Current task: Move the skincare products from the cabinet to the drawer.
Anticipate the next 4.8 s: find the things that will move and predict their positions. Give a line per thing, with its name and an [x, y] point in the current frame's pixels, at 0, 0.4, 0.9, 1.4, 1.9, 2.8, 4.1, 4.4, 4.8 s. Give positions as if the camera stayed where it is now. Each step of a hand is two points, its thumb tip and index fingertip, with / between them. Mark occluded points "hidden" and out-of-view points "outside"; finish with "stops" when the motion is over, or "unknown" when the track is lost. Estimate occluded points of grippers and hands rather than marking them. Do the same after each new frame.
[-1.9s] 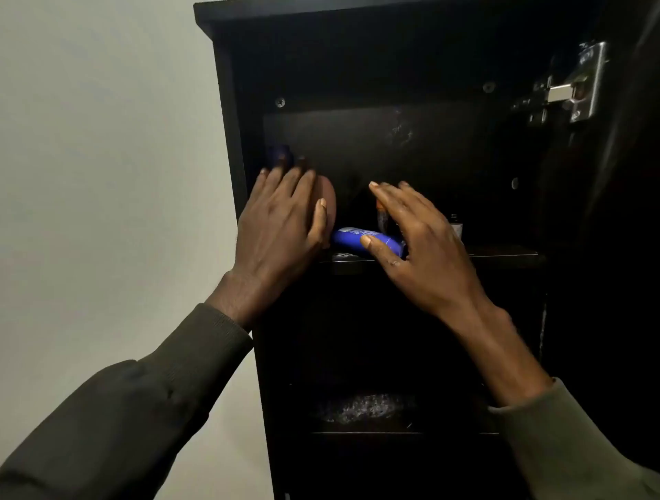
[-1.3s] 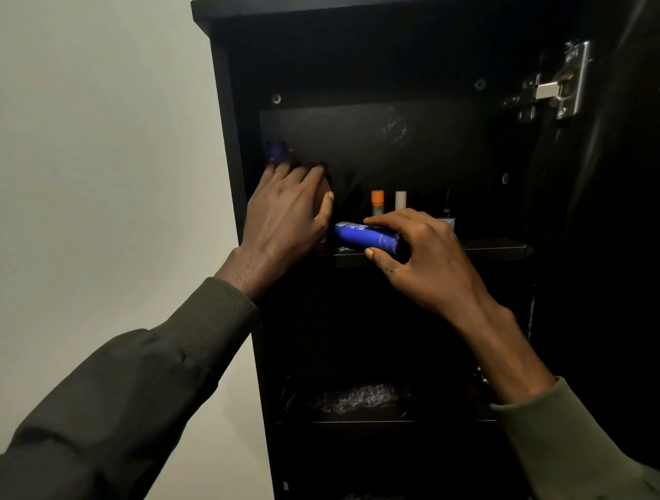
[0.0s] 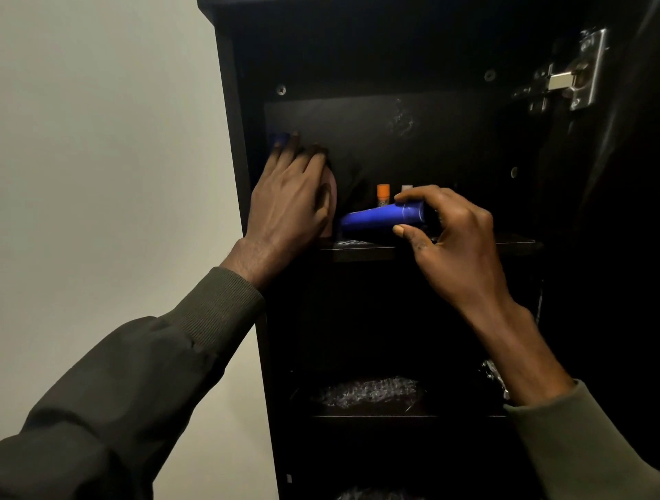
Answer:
small blue Nivea lotion bottle: [385, 216] [390, 196] [391, 192] [394, 192] [403, 194] [399, 287] outside outside outside
peach-pink rounded tube: [328, 201] [328, 201] [326, 206] [328, 202] [328, 203] [321, 307] outside outside outside
left hand: [324, 183]/[318, 153] [316, 168]/[310, 145] [328, 183]/[320, 173] [323, 188]/[325, 160] [330, 185]/[331, 173] [322, 281]/[323, 250] [336, 496]/[340, 468] outside/[340, 499] outside
right hand: [400, 230]/[402, 196] [409, 212]/[416, 170] [410, 206]/[414, 160] [414, 203]/[421, 155] [424, 201]/[430, 153] [399, 261]/[415, 203] [372, 497]/[369, 449] outside/[364, 490] outside

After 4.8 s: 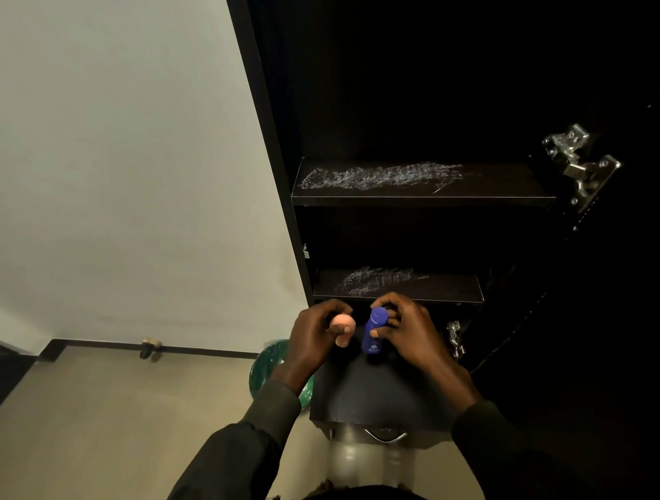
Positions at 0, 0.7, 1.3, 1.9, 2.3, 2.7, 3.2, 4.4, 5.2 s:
small blue Nivea lotion bottle: [375, 332] [361, 347] [355, 346] [353, 345] [351, 346] [353, 346] [353, 346] [357, 351] [357, 351]
peach-pink rounded tube: [342, 329] [341, 340] [338, 340] [334, 344] [333, 347] [335, 348] [337, 347] hidden [332, 373]
left hand: [346, 329]/[350, 315] [344, 343]/[346, 339] [341, 343]/[340, 341] [342, 347]/[340, 344] [338, 351]/[336, 348] [339, 351]/[337, 347] [339, 354]/[341, 347] [347, 346]/[355, 331] [354, 311]/[357, 298]
right hand: [376, 338]/[374, 312] [367, 354]/[360, 337] [360, 351]/[358, 340] [359, 349]/[356, 339] [358, 348]/[355, 340] [361, 350]/[357, 341] [359, 353]/[357, 341] [350, 347]/[354, 319] [363, 324]/[366, 297]

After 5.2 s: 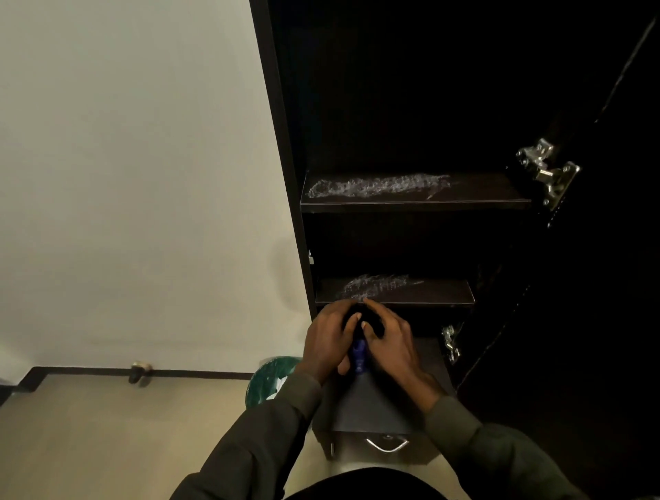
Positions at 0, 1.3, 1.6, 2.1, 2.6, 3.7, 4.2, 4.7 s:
large blue Nivea lotion bottle: hidden outside outside outside outside outside [368, 210] [355, 340]
lip balm with orange cap: hidden outside outside outside outside outside [397, 218] [373, 339]
left hand: [357, 312]/[359, 300] outside outside outside outside outside [381, 216]/[372, 150] [363, 352]/[362, 319]
right hand: [366, 325]/[368, 299] outside outside outside outside outside [399, 207]/[396, 190] [377, 341]/[372, 331]

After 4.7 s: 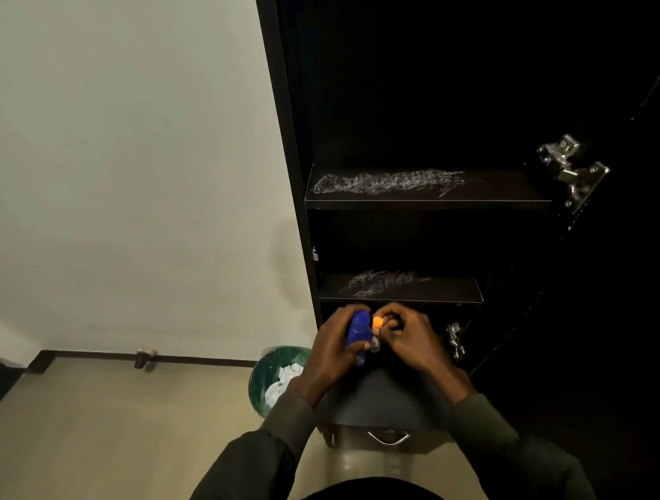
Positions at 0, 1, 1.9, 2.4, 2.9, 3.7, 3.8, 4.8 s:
large blue Nivea lotion bottle: [359, 333] [351, 378] [353, 368] [353, 363] [354, 366] [352, 364] [352, 363] hidden
lip balm with orange cap: [376, 332] [377, 381] [365, 373] stops
left hand: [367, 345]/[367, 312] [355, 382]/[354, 366] [354, 374]/[350, 365] [351, 371]/[350, 363] [354, 372]/[355, 358] [355, 364]/[356, 352] [355, 365]/[357, 353] [363, 355]/[360, 345]
right hand: [382, 334]/[377, 324] [382, 384]/[378, 385] [370, 367]/[369, 372] [368, 367]/[366, 371] [370, 364]/[367, 370] [369, 368]/[367, 368] [369, 367]/[367, 368] [375, 364]/[372, 364]

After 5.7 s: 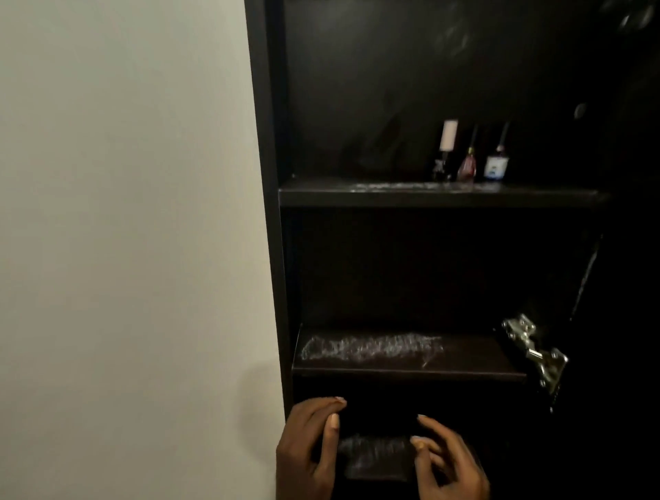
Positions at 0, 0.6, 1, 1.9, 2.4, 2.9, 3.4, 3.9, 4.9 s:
nail polish with pale pink cap: [445, 150] [445, 150] [445, 150] [450, 144] [448, 143] [451, 130] [410, 293] [372, 451] outside
pair of black-capped nail polish bottles: [484, 160] [484, 160] [484, 160] [482, 163] [471, 161] [478, 155] [438, 303] [392, 463] outside
left hand: [332, 412]/[345, 401] [360, 160]/[382, 151] [447, 92]/[432, 78] [459, 141]/[444, 123] [447, 144]/[444, 123] [449, 131]/[458, 107] [406, 282]/[404, 256] [372, 449]/[377, 425] outside
right hand: [420, 449]/[416, 420] [567, 221]/[582, 181] [533, 113]/[546, 75] [478, 135]/[490, 109] [459, 140]/[461, 126] [466, 129]/[473, 109] [430, 273]/[436, 248] [386, 455]/[386, 436] outside

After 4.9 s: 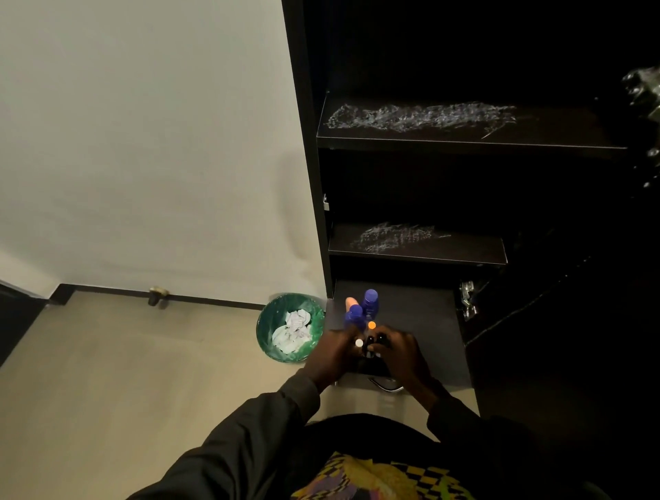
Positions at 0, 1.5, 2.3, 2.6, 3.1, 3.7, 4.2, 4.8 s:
left hand: [362, 350]/[363, 337] [353, 340]/[357, 335] [359, 339]/[358, 337] [356, 339]/[356, 337] [357, 340]/[360, 333] [360, 337]/[356, 334] [377, 294]/[366, 306] [422, 151]/[424, 165]
right hand: [372, 348]/[371, 346] [363, 344]/[359, 343] [362, 346]/[357, 342] [363, 345]/[358, 342] [366, 340]/[360, 338] [365, 346]/[363, 338] [379, 305]/[378, 291] [432, 179]/[436, 150]

